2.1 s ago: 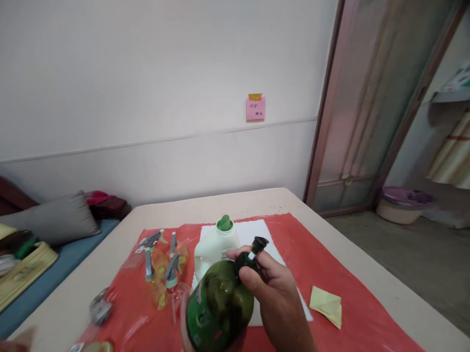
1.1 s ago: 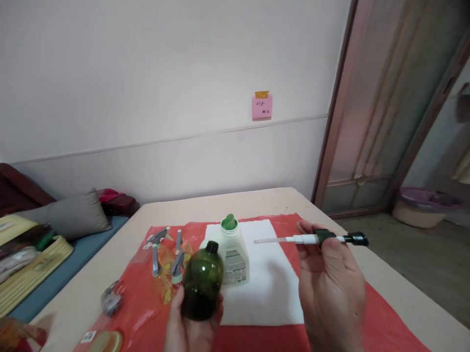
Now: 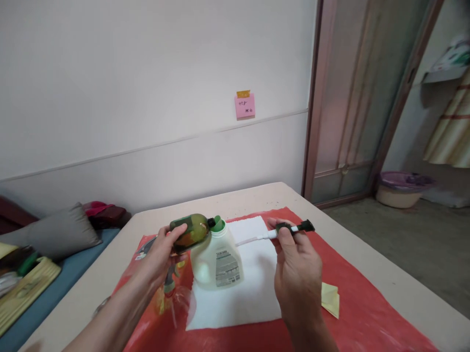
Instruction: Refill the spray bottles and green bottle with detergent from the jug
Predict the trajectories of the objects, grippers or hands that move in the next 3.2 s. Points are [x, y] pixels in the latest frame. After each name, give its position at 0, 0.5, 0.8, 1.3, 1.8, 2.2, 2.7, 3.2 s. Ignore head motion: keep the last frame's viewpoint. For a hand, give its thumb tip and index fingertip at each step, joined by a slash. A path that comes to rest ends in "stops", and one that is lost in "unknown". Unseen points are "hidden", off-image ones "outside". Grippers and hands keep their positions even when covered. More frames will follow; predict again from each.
dark green bottle: [191, 231] [192, 221] [197, 216] [204, 209] [207, 208] [205, 209] [191, 238] [208, 294]
black pump head with white tube: [279, 233] [280, 232] [280, 233] [279, 232] [280, 232] [278, 231] [274, 233] [268, 231]
left hand: [188, 224]/[182, 227] [194, 209]/[190, 212] [199, 204]/[192, 202] [211, 206]/[205, 196] [214, 207]/[209, 195] [211, 208]/[205, 193] [193, 248]/[176, 228] [211, 305]/[198, 286]
right hand: [282, 224]/[274, 221] [283, 224]/[277, 222] [283, 223]/[277, 222] [282, 224]/[275, 221] [281, 223]/[275, 222] [281, 224]/[274, 222] [276, 225]/[270, 223] [269, 225]/[270, 219]

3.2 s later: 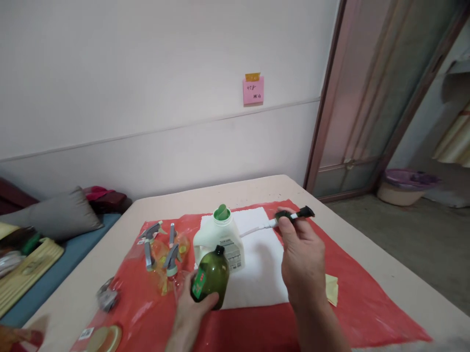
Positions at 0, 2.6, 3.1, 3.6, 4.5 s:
dark green bottle: [211, 279] [209, 295] stops
black pump head with white tube: [279, 220] [262, 234] stops
right hand: [281, 214]/[279, 209] [271, 307]/[274, 340] [271, 301]/[272, 339] [257, 294]/[258, 312] [186, 258]/[192, 249]

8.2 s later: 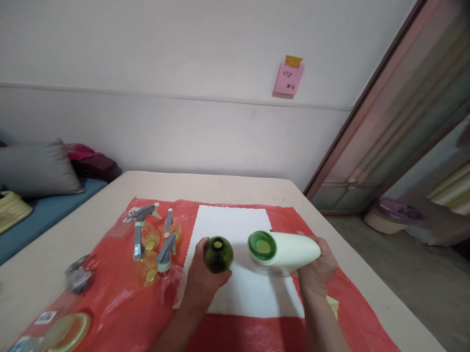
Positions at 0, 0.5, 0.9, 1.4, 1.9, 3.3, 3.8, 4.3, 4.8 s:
dark green bottle: [218, 255] [227, 260] [216, 256] [216, 254] [219, 252] [228, 261] [225, 259] [224, 257] [223, 257]
pale green detergent jug: hidden [266, 247] [266, 247] [269, 249] [295, 234] [305, 243] [310, 245] stops
left hand: [226, 270]/[210, 240] [233, 275]/[217, 242] [226, 265]/[209, 239] [220, 268]/[207, 236] [220, 267]/[208, 233] [231, 282]/[216, 244] [229, 281]/[216, 243] [228, 278]/[214, 241] [227, 277]/[215, 241]

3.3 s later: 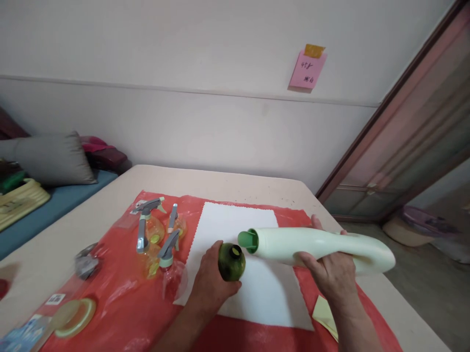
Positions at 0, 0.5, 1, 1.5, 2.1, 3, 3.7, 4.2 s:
pale green detergent jug: [317, 250] [324, 253] [323, 251] [325, 250] [328, 250] [331, 250] [318, 250] [320, 250]
right hand: [297, 250]/[300, 221] [291, 260]/[307, 221] [288, 265]/[305, 221] [285, 264]/[303, 223] [285, 265]/[302, 223] [282, 264]/[298, 225] [280, 259]/[297, 223] [279, 259]/[296, 223]

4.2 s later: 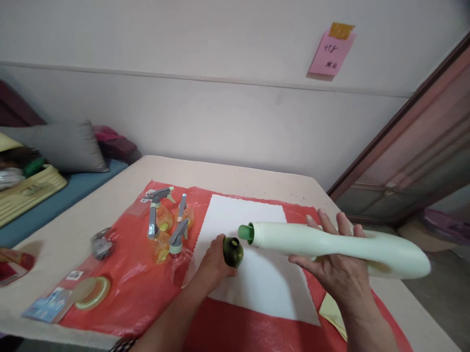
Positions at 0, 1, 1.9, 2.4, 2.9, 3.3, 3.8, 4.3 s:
dark green bottle: [233, 252] [222, 257] stops
pale green detergent jug: [334, 247] [316, 246] stops
left hand: [233, 275]/[224, 237] outside outside stops
right hand: [288, 254]/[309, 218] [276, 257]/[291, 222] [278, 259]/[293, 222] [276, 258]/[290, 223] stops

